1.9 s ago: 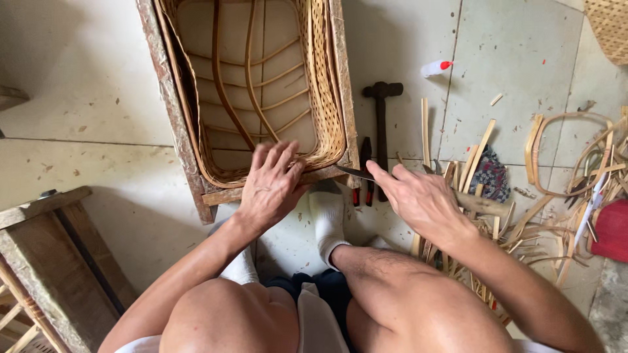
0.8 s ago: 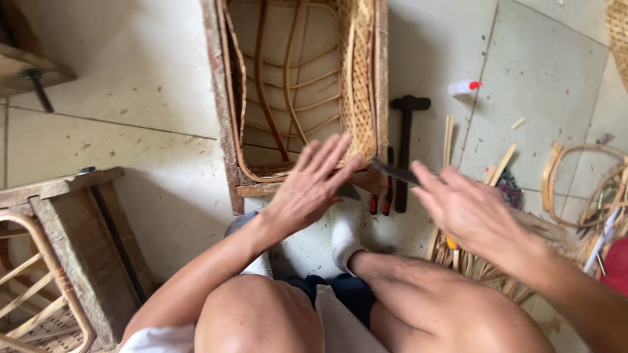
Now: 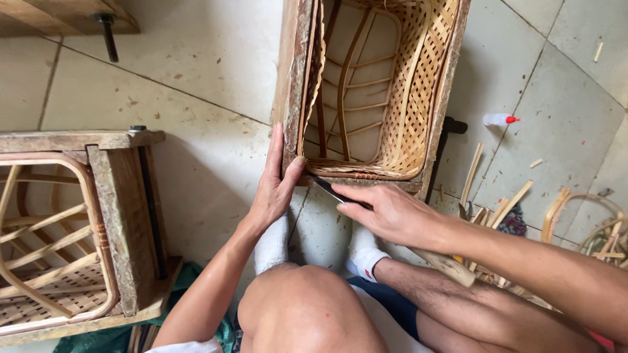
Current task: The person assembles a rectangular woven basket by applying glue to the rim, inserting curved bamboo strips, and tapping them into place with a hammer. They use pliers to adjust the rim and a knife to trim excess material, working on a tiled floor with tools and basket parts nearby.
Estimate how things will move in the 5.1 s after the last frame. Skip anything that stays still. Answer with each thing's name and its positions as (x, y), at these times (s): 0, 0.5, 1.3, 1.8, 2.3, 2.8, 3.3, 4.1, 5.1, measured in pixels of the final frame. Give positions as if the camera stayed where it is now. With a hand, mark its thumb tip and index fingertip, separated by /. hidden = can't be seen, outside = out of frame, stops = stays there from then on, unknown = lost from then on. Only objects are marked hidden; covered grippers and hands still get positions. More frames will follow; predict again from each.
wooden-handled knife: (391, 229) (375, 223) outside (303, 17) outside outside outside outside outside
left hand: (300, 161)/(279, 126) (311, 156)/(284, 118) (325, 129)/(316, 88) (333, 118)/(288, 72) (321, 118)/(290, 72) (337, 90)/(314, 42) (346, 87)/(293, 35) (308, 80)/(283, 38) (302, 42)/outside
right hand: (343, 208)/(336, 186) (346, 214)/(337, 182) (362, 42)/(355, 28) outside/(316, 2) unknown

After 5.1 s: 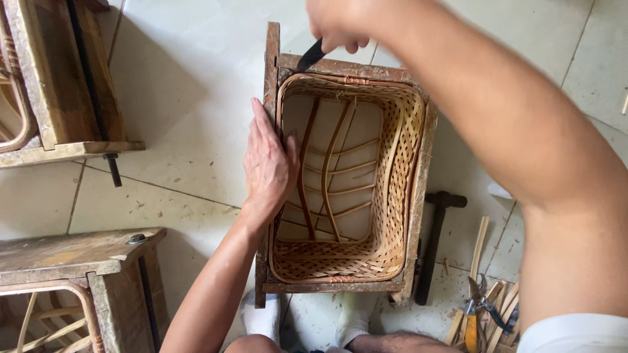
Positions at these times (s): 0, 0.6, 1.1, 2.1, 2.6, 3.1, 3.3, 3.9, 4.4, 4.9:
wooden-handled knife: (329, 37) (365, 34) (483, 33) (519, 78) (435, 54) (471, 65) (521, 149) (451, 234) (449, 233) (449, 346)
left hand: (292, 136)/(248, 98) (291, 138)/(252, 102) (297, 134)/(242, 101) (365, 102)/(337, 65) (373, 99)/(340, 65) (378, 101)/(342, 71) (376, 98)/(349, 53) (410, 203)/(398, 168) (409, 207)/(403, 171) (385, 248)/(381, 206)
right hand: (331, 42)/(338, 43) (352, 53)/(357, 52) (409, 55)/(424, 63) (440, 90)/(440, 95) (436, 63)/(443, 63) (456, 79)/(462, 80) (484, 126)/(485, 133) (429, 186)/(436, 202) (429, 199)/(433, 207) (423, 301)/(429, 315)

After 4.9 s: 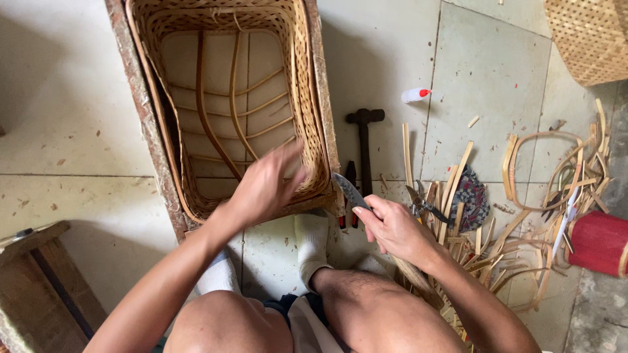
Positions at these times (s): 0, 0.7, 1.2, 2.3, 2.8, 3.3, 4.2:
wooden-handled knife: (388, 240) (395, 226) (311, 49) outside hidden hidden (383, 216)
left hand: (310, 171)/(298, 135) (289, 205)/(287, 181) (209, 102)/(141, 65) (226, 109)/(193, 65) (223, 116)/(177, 70) (214, 117)/(171, 80) (239, 221)/(207, 192)
right hand: (357, 210)/(366, 221) (360, 198)/(375, 209) (282, 53)/(247, 38) outside outside unknown

